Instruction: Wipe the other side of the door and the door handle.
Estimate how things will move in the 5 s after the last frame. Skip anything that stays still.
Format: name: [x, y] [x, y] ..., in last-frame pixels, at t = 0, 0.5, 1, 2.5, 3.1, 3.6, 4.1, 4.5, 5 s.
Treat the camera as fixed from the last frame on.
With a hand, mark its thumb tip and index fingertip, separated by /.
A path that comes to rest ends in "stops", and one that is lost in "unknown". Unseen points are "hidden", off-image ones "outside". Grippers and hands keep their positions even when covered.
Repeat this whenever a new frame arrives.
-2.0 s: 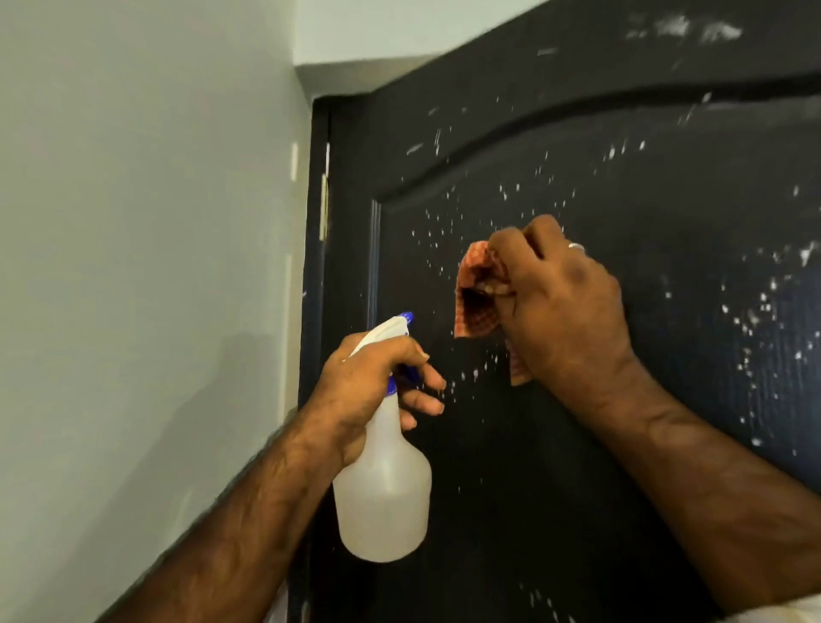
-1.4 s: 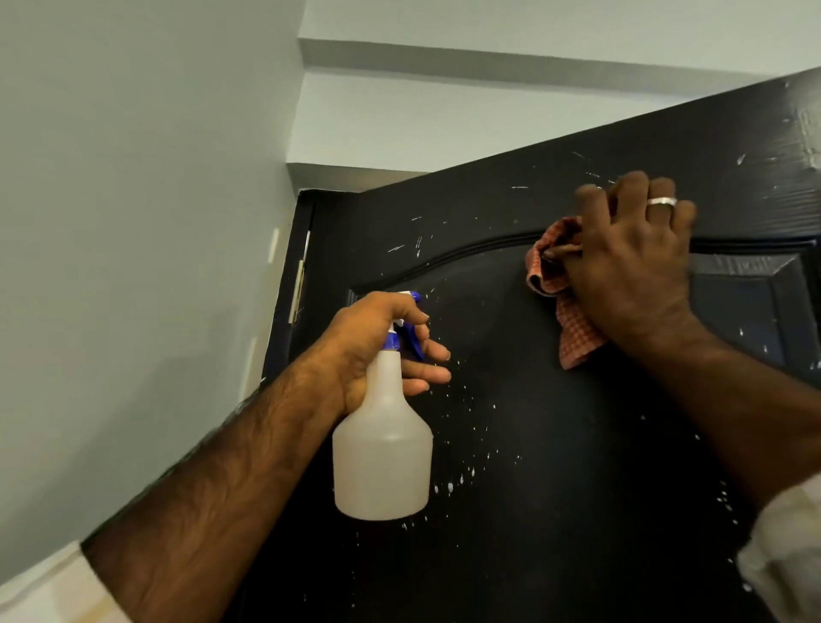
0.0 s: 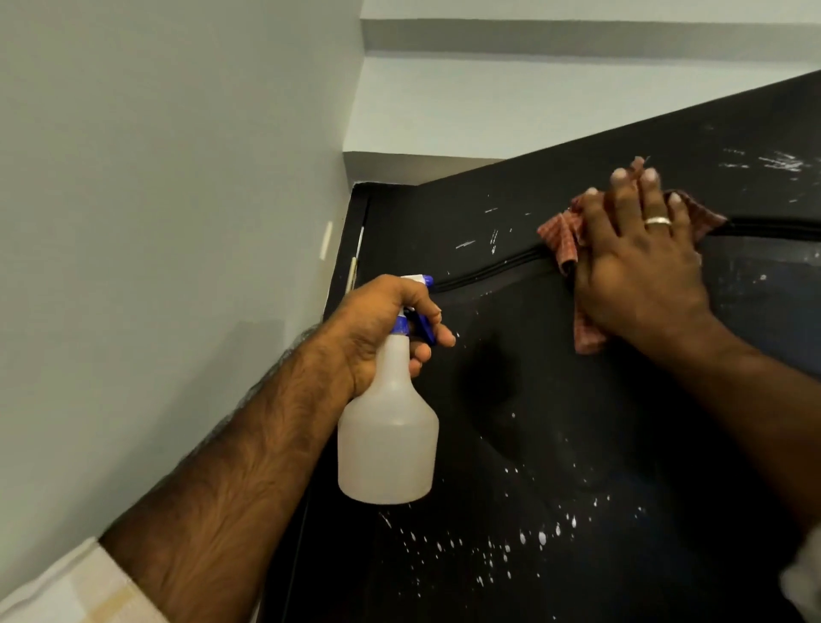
white spray bottle with blue nozzle: [389, 417] [393, 390] [369, 354] [333, 368] [339, 371] [358, 358] [408, 350] [480, 341] [552, 346]
red checkered cloth: [597, 238] [578, 244] [501, 256] [378, 238] [422, 220] [436, 267] [572, 192] [613, 236] [704, 212]
left hand: [435, 318]/[440, 326] [436, 298]/[442, 306] [411, 263]/[414, 276] [349, 293]/[351, 285] [360, 296]/[357, 288] [379, 279]/[383, 278] [439, 272]/[442, 271] [517, 259]/[519, 256] [599, 261]/[594, 257]
right hand: [577, 246]/[595, 193] [564, 247]/[570, 201] [481, 257]/[457, 218] [347, 257]/[343, 216] [408, 215]/[409, 175] [429, 258]/[415, 222] [553, 200]/[557, 153] [615, 228]/[598, 182] [696, 221]/[704, 158]

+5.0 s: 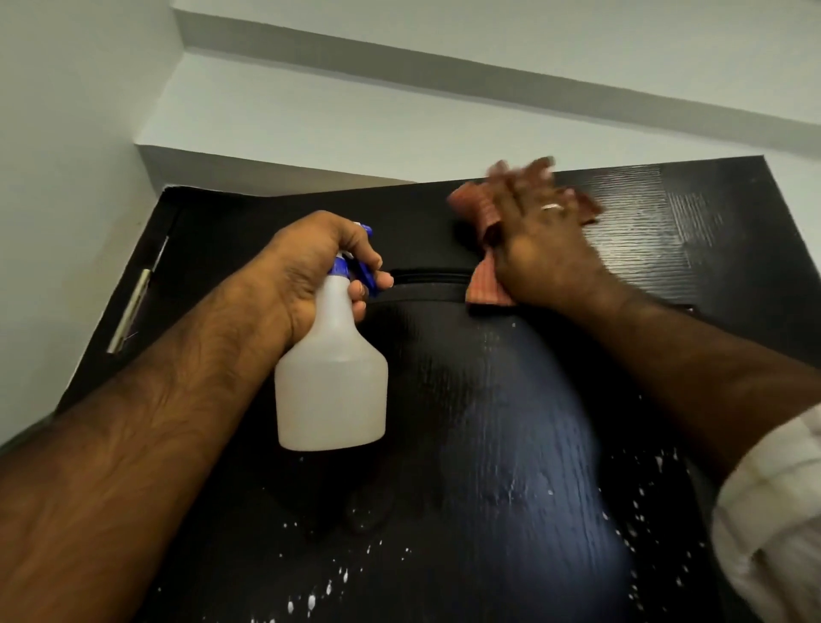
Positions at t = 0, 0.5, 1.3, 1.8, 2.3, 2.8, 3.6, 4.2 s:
white spray bottle with blue nozzle: [332, 365] [332, 375] [370, 354] [367, 357] [345, 338] [382, 343] [447, 332] [534, 368]
red checkered cloth: [496, 229] [485, 228] [466, 237] [479, 232] [470, 230] [553, 212] [618, 211] [727, 127]
left hand: [376, 267]/[381, 265] [373, 288]/[381, 282] [412, 269]/[418, 262] [408, 275]/[414, 271] [384, 249]/[393, 249] [419, 241]/[430, 231] [489, 224]/[503, 225] [609, 233]/[614, 256]
right hand: [486, 236]/[493, 178] [477, 216]/[504, 176] [448, 232]/[458, 186] [462, 220]/[483, 180] [454, 228]/[468, 177] [532, 204]/[540, 152] [603, 206]/[591, 151] [715, 123]/[729, 69]

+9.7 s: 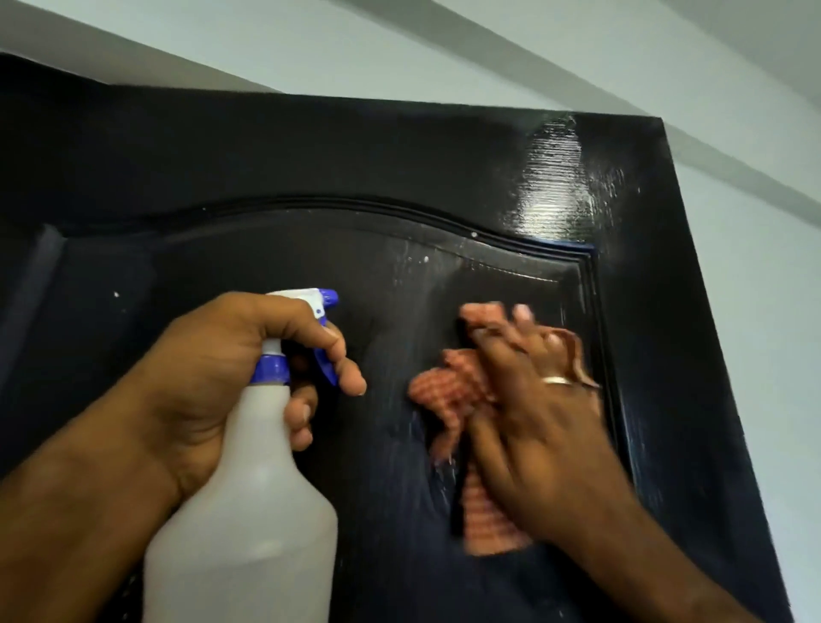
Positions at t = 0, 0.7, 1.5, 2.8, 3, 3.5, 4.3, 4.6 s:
white spray bottle with blue nozzle: [250, 501] [206, 452] [108, 490] outside outside outside outside outside
red checkered cloth: [480, 405] [430, 268] [319, 269] outside outside outside outside outside
left hand: [337, 336]/[347, 370] [297, 278]/[305, 299] [187, 325]/[197, 335] outside outside outside outside outside
right hand: [470, 411]/[467, 337] [421, 245]/[441, 215] [311, 267]/[312, 213] outside outside outside outside outside

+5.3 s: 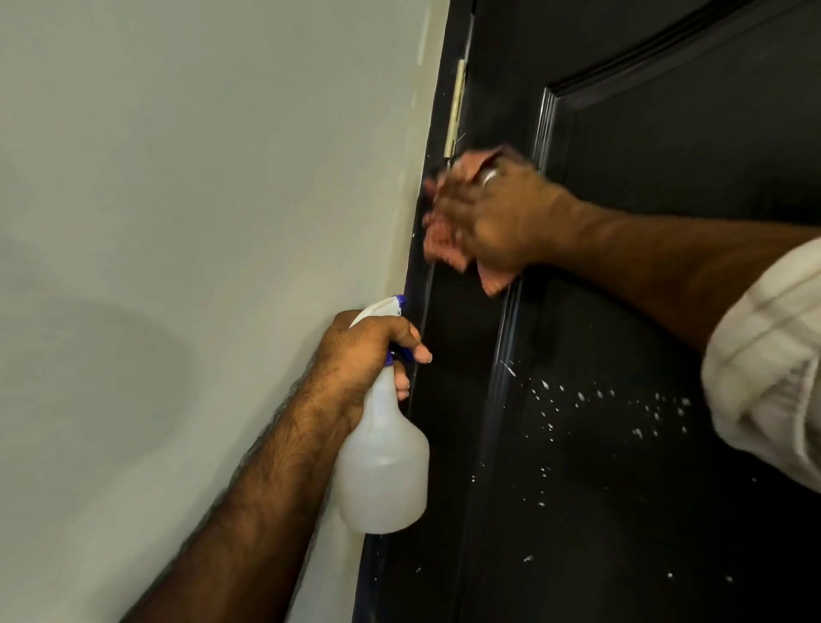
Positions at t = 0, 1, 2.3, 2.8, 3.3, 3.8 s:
white spray bottle with blue nozzle: [382, 437] [394, 505] [370, 569] [360, 559] [396, 539] [499, 582]
red checkered cloth: [462, 222] [546, 446] [517, 366] [462, 299] [511, 327] [674, 518]
left hand: [410, 343]/[417, 340] [433, 389]/[443, 395] [418, 450]/[428, 463] [395, 448]/[405, 458] [429, 429]/[444, 433] [561, 468]/[563, 474]
right hand: [444, 242]/[432, 192] [554, 477]/[510, 423] [511, 385]/[500, 318] [453, 330]/[445, 263] [523, 405]/[482, 314] [695, 549]/[646, 472]

